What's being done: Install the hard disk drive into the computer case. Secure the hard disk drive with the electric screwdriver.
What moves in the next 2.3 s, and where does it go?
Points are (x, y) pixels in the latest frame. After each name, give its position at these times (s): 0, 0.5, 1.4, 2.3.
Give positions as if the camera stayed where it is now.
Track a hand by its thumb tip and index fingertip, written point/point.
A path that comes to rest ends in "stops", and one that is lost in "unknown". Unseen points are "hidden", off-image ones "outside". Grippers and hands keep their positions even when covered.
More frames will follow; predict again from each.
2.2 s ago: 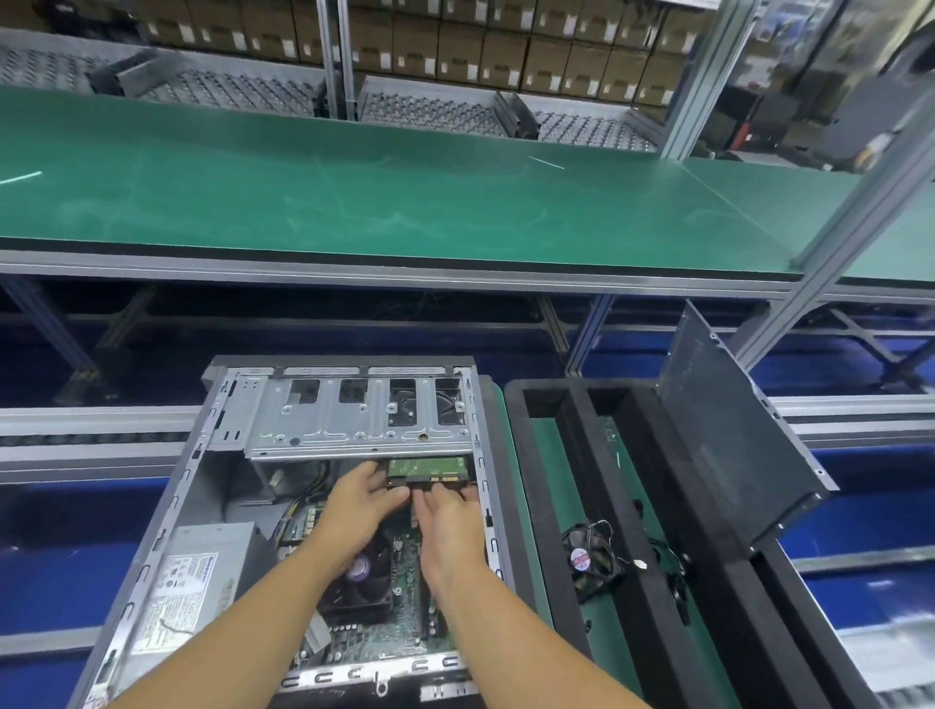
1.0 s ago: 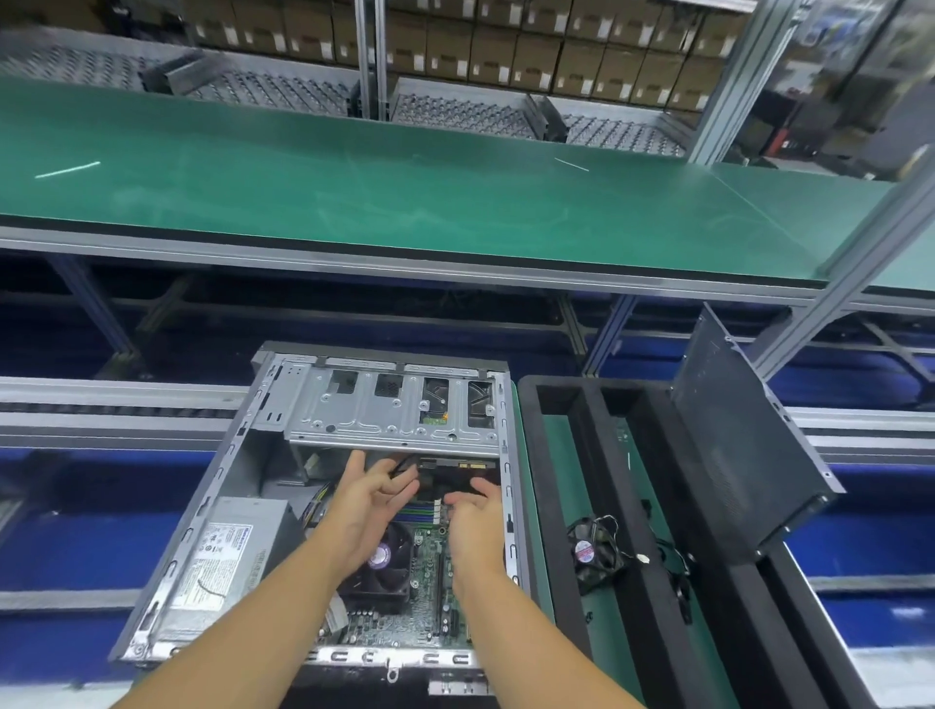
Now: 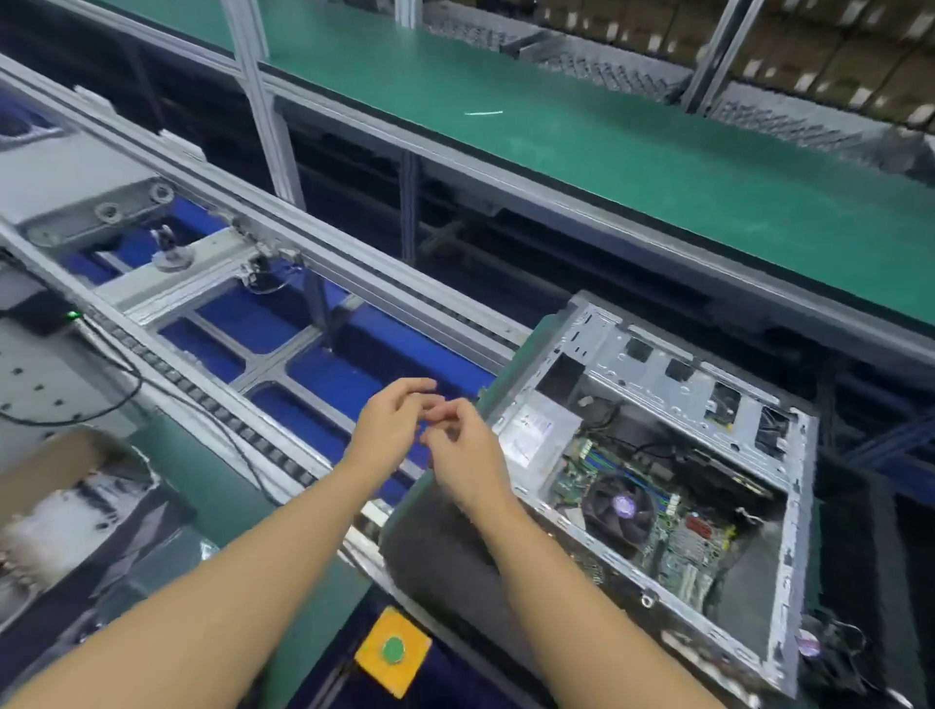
black corded electric screwdriver: hidden (261, 616) (366, 481) outside
left hand: (417, 406)/(438, 392) (283, 582)/(250, 587) (412, 454)/(432, 457) outside
right hand: (431, 435)/(427, 422) (303, 555)/(300, 549) (354, 474)/(331, 416) outside

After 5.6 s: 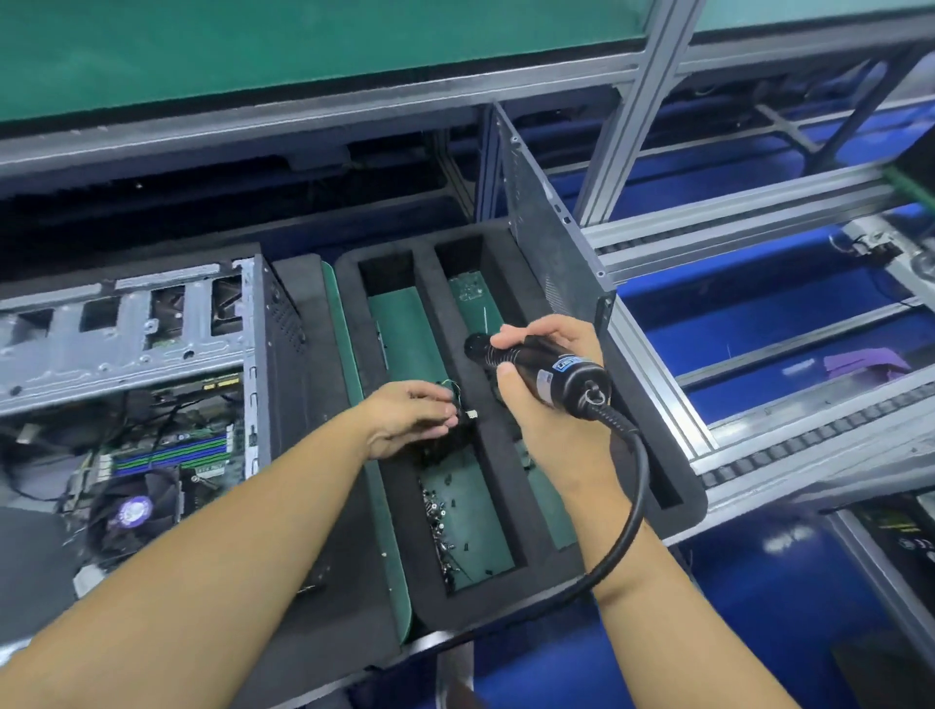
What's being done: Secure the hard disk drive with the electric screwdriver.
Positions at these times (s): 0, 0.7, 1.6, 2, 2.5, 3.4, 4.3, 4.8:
black corded electric screwdriver: (541, 370) (232, 316) (174, 343) (116, 352) (104, 337) (67, 257) outside outside
small screw: hidden (268, 316) (226, 339) (222, 353) (208, 363) (238, 382) (154, 330) (114, 338)
left hand: (452, 414)/(453, 404) (204, 343)/(217, 325) (134, 365)/(152, 344) (137, 378)/(153, 364) (116, 385)/(138, 365) (171, 404)/(177, 384) (129, 339)/(98, 300) (136, 382)/(142, 422)
right hand: (507, 371)/(528, 337) (202, 312)/(187, 266) (142, 328)/(170, 280) (96, 334)/(73, 281) (73, 335)/(74, 272) outside outside outside

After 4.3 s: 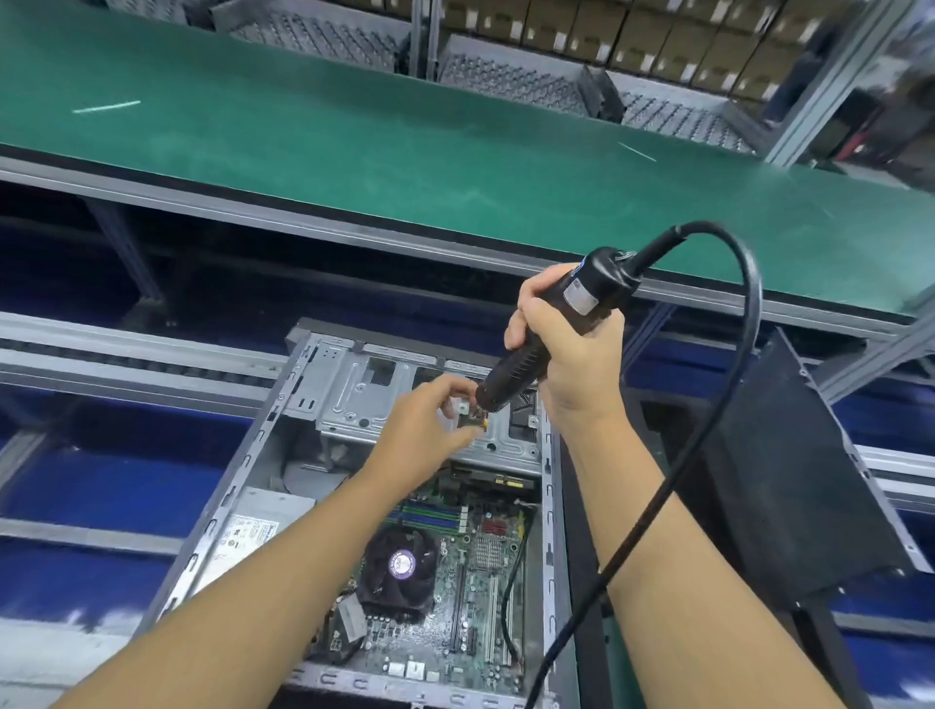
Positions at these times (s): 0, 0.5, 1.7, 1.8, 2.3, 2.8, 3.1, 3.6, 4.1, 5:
black corded electric screwdriver: (555, 330) (547, 340) (536, 347) (534, 347) (532, 351) (531, 352) (491, 346) (495, 347) (556, 333) (913, 645)
small screw: (473, 417) (472, 424) (463, 431) (461, 432) (459, 436) (462, 438) (459, 438) (459, 438) (464, 442) hidden
left hand: (482, 429)/(479, 394) (458, 459)/(440, 490) (481, 454)/(460, 461) (481, 454)/(458, 460) (480, 454)/(456, 462) (481, 455)/(460, 461) (481, 456)/(455, 461) (481, 453)/(451, 459) (488, 461)/(465, 487) (632, 628)/(639, 636)
right hand: (520, 304)/(529, 288) (513, 315)/(519, 303) (504, 322)/(510, 311) (503, 324)/(508, 311) (504, 331)/(509, 317) (505, 331)/(508, 319) (459, 340)/(459, 334) (461, 338)/(459, 335) (511, 315)/(514, 303) (848, 602)/(878, 597)

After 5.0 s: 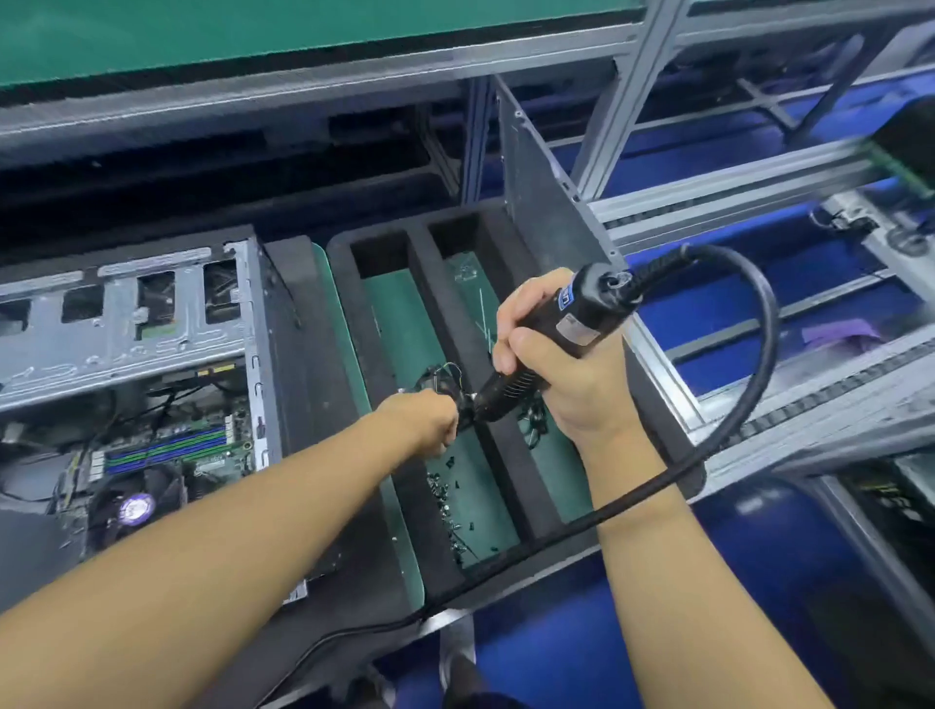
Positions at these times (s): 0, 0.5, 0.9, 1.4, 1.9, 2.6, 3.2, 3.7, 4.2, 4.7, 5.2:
hard disk drive with green circuit board: (197, 376) (197, 376) (197, 376) (197, 376) (197, 376) (197, 376) (197, 376) (197, 376) (218, 375) (228, 376) (230, 376)
black corded electric screwdriver: (555, 344) (573, 379) (577, 373) (516, 226) (289, 157) (218, 161) (195, 162) (204, 127) (190, 127) (182, 132) (172, 140)
small screw: hidden hidden hidden (405, 318) (248, 305) (204, 312) (209, 313) (100, 275) (132, 266) (137, 272) (138, 277)
left hand: (436, 443)/(447, 446) (453, 512)/(456, 490) (453, 507)/(460, 489) (406, 308)/(407, 310) (244, 310)/(268, 305) (192, 327)/(225, 311) (191, 322)/(211, 320) (100, 360)/(115, 394) (201, 336)/(240, 358) (225, 346)/(247, 363) (225, 346)/(248, 361)
right hand: (503, 331)/(513, 312) (529, 374)/(540, 354) (534, 369)/(546, 347) (468, 205)/(478, 177) (246, 123)/(236, 82) (164, 119)/(168, 78) (144, 122)/(152, 82) (165, 100)/(154, 64) (148, 104)/(134, 76) (143, 117)/(126, 91) (135, 131)/(111, 103)

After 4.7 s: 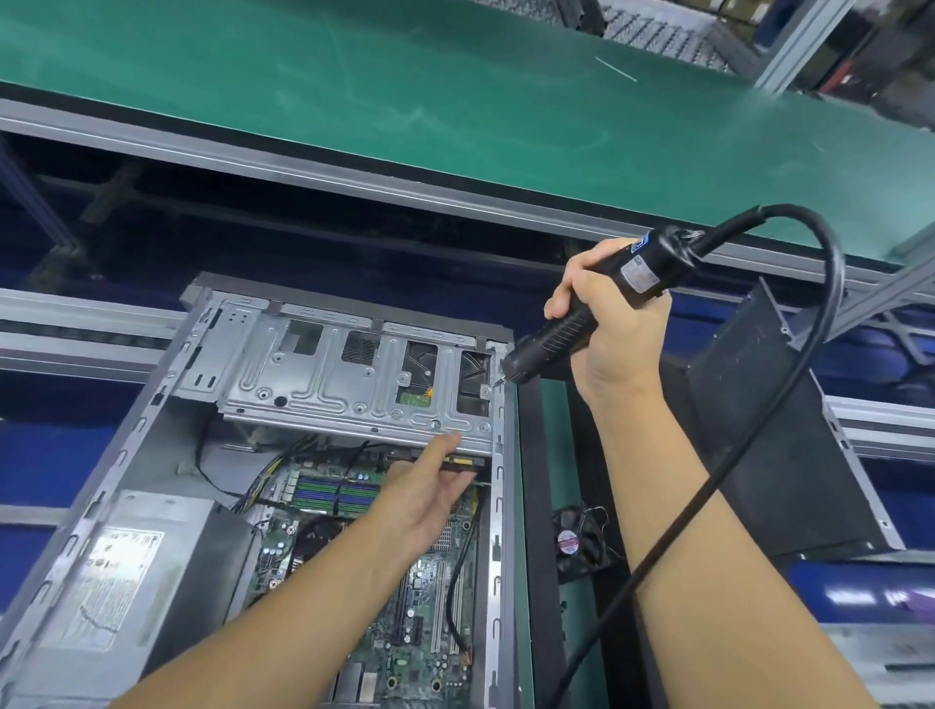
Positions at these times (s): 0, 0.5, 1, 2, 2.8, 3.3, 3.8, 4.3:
black corded electric screwdriver: (599, 306) (584, 305) (543, 296) (645, 308) (918, 607) (930, 614) outside outside
left hand: (464, 438)/(459, 450) (463, 437)/(460, 449) (464, 435)/(461, 450) (460, 447)/(447, 492) (592, 653)/(598, 661) (586, 678)/(573, 668) (617, 670)/(596, 642) (587, 468)/(596, 459)
right hand: (567, 277)/(581, 265) (548, 281)/(561, 267) (502, 277)/(505, 271) (591, 279)/(612, 264) (854, 558)/(898, 564) unknown

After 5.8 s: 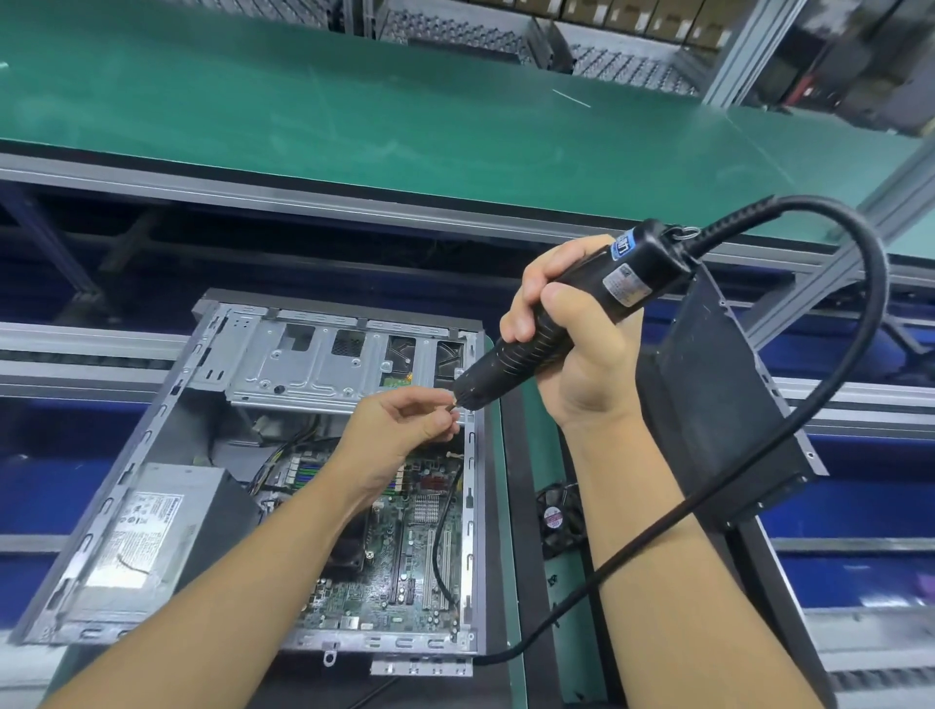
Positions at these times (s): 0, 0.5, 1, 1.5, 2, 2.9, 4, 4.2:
black corded electric screwdriver: (571, 317) (539, 288) (510, 304) (501, 303) (499, 305) (502, 306) (485, 302) (484, 302)
small screw: (451, 408) (449, 379) (450, 393) (433, 393) (439, 393) stops
left hand: (451, 420)/(454, 394) (430, 416)/(413, 458) (450, 412)/(432, 434) stops
right hand: (531, 291)/(545, 273) (500, 266)/(511, 247) (472, 283)/(476, 275) (466, 287)/(469, 276) (466, 287)/(467, 276) (469, 291)/(469, 279) (450, 290)/(450, 283) (447, 292)/(446, 284)

